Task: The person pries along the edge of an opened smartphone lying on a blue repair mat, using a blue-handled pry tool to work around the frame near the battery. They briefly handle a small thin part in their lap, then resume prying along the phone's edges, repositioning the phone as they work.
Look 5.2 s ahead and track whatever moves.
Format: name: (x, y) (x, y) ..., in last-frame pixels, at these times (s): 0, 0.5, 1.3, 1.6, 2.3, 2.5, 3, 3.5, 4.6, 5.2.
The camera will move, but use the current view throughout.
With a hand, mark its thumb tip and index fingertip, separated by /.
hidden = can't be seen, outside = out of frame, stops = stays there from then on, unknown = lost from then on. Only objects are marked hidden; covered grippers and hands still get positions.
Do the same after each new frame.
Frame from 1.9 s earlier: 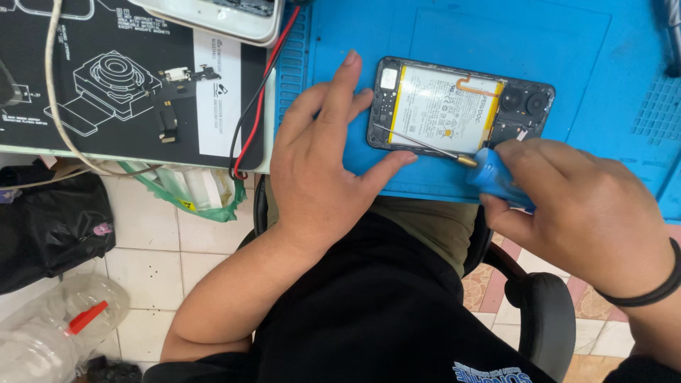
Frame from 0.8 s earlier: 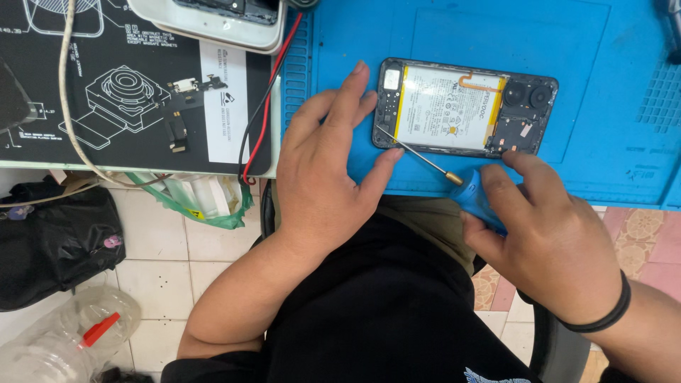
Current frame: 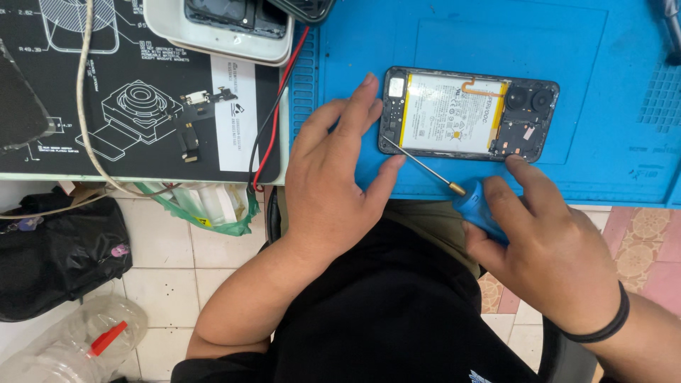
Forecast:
blue-handled pry tool with metal rod: (475, 201) (473, 204) (470, 204) (468, 207) (465, 208) (469, 206) (478, 206) (470, 203) (526, 199) (542, 203)
left hand: (398, 158)/(370, 77) (383, 160)/(366, 79) (387, 160)/(367, 80) (387, 158)/(366, 78) (387, 159)/(365, 80) (386, 159)/(364, 79) (389, 158)/(364, 78) (392, 156)/(363, 76) (417, 175)/(394, 107) (266, 232)/(270, 257)
right hand: (469, 227)/(493, 184) (469, 228)/(493, 186) (464, 229)/(489, 186) (462, 232)/(487, 192) (457, 232)/(483, 190) (460, 230)/(488, 189) (473, 231)/(499, 186) (463, 226)/(487, 183) (516, 230)/(553, 180) (535, 229)/(545, 181)

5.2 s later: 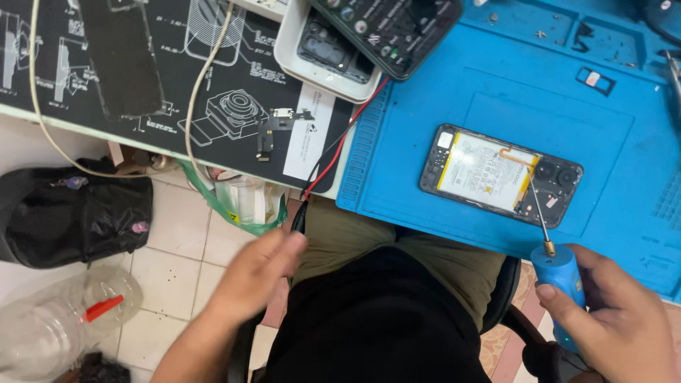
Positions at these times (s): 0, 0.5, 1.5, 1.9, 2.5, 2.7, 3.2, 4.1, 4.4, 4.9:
blue-handled pry tool with metal rod: (554, 269) (539, 266) (512, 238) (511, 236) (522, 239) stops
left hand: (304, 234)/(299, 259) (269, 207)/(248, 206) (429, 199)/(412, 135) (431, 196)/(413, 129) (444, 200)/(426, 137) (443, 202)/(429, 142) (445, 201)/(429, 143) stops
right hand: (545, 292)/(560, 250) (533, 291)/(560, 253) (514, 264)/(525, 222) (511, 263)/(524, 221) (526, 261)/(537, 225) (528, 261)/(537, 223) stops

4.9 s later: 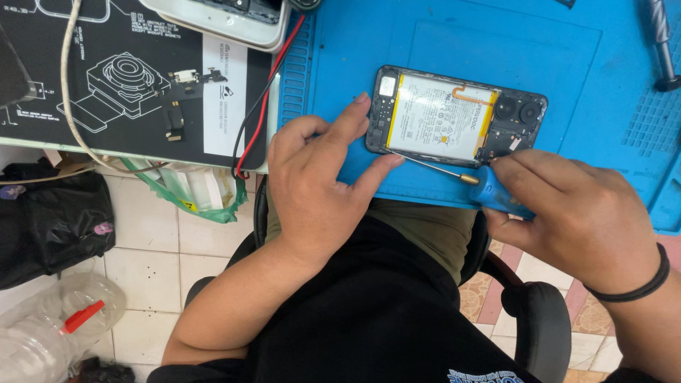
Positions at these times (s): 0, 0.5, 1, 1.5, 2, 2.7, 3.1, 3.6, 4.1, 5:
blue-handled pry tool with metal rod: (488, 188) (488, 188) (489, 188) (489, 187) (483, 187) (510, 191) (517, 195) (511, 195) (504, 194) (504, 194)
left hand: (397, 158)/(363, 98) (397, 157)/(363, 99) (397, 157)/(365, 102) (397, 157)/(368, 104) (398, 158)/(368, 105) (400, 161)/(369, 104) (397, 159)/(370, 101) (401, 158)/(372, 106) stops
right hand: (497, 208)/(504, 169) (497, 208)/(503, 166) (495, 211)/(503, 169) (494, 209)/(502, 166) (491, 209)/(497, 167) (517, 211)/(525, 168) (521, 215)/(532, 173) (513, 212)/(527, 174) (505, 215)/(517, 174) (510, 217)/(521, 175)

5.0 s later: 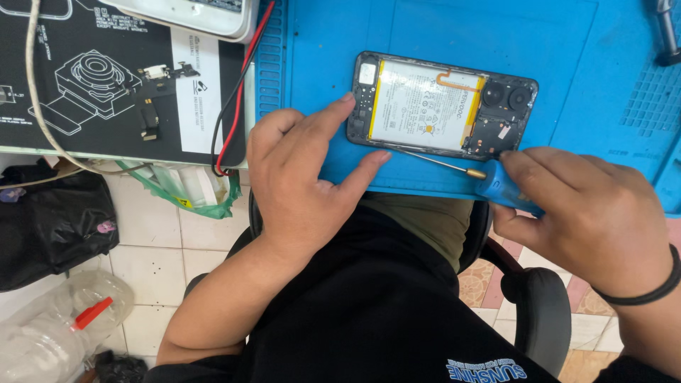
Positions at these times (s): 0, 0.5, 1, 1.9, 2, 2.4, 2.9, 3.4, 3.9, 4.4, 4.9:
blue-handled pry tool with metal rod: (495, 183) (481, 179) (530, 173) (554, 180) (540, 190) (551, 194) (534, 193) (519, 195) (525, 191) (527, 221) (424, 292)
left hand: (381, 153)/(347, 99) (382, 155)/(347, 103) (367, 161)/(381, 125) (163, 162)/(138, 172) (157, 159)/(111, 146) (289, 259)/(276, 241) (415, 164)/(412, 129) (415, 158)/(413, 127) (402, 156)/(414, 130) (409, 213)/(424, 172) (377, 297)/(358, 294)
right hand: (501, 206)/(511, 162) (485, 204)/(494, 157) (519, 192)/(543, 149) (534, 212)/(552, 176) (531, 218)/(551, 172) (543, 212)/(562, 169) (534, 213)/(547, 172) (522, 211)/(535, 174) (523, 210)/(541, 173) (534, 247)/(529, 191) (402, 301)/(401, 288)

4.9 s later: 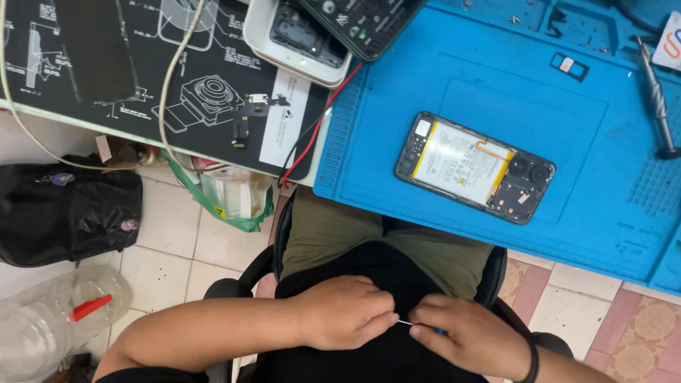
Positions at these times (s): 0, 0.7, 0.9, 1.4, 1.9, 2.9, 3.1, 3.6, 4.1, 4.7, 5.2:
blue-handled pry tool with metal rod: (436, 331) (432, 326) (437, 318) (430, 315) (427, 324) (433, 318) (433, 325) (468, 313) (454, 306) (480, 329) (603, 294)
left hand: (394, 324)/(374, 319) (357, 321)/(348, 320) (360, 310)/(352, 308) (370, 309)/(362, 307) (351, 314)/(343, 315) (366, 310)/(361, 306) (354, 311)/(350, 310) (278, 242)/(274, 239) (245, 171)/(243, 167) (249, 177)/(240, 180) (321, 266)/(306, 262)
right hand: (414, 335)/(414, 324) (407, 333)/(412, 326) (412, 323)/(420, 319) (405, 318)/(410, 313) (403, 331)/(405, 324) (407, 323)/(415, 325) (407, 330)/(415, 329) (444, 310)/(447, 307) (429, 302)/(435, 304) (473, 347)/(461, 317) (587, 300)/(585, 255)

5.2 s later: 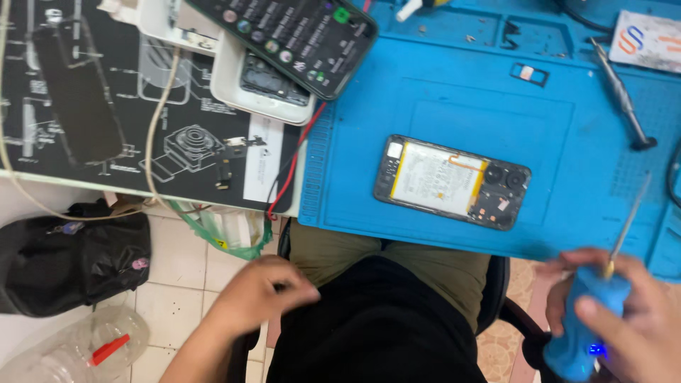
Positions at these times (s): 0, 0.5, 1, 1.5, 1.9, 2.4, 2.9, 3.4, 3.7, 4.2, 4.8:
opened smartphone with exposed battery: (452, 182) (449, 178) (456, 137) (454, 136) (453, 136) (452, 139) stops
blue-handled pry tool with metal rod: (599, 292) (547, 257) (503, 274) (528, 262) (507, 248) (499, 253) (492, 253) (482, 254) (511, 264) (545, 286) (521, 286)
left hand: (318, 292)/(303, 289) (404, 203)/(395, 148) (433, 175)/(422, 141) (463, 207)/(423, 125) (463, 209)/(418, 127) (456, 202)/(421, 128) (442, 195)/(422, 131) (442, 197)/(422, 132) (439, 196)/(421, 132) (473, 224)/(454, 148) (458, 216)/(455, 148)
right hand: (583, 299)/(576, 253) (525, 255)/(535, 233) (503, 289)/(492, 234) (521, 288)/(529, 242) (495, 270)/(520, 229) (488, 272)/(513, 232) (481, 272)/(507, 236) (469, 273)/(497, 233) (496, 286)/(521, 247) (535, 306)/(558, 265) (510, 308)/(534, 263)

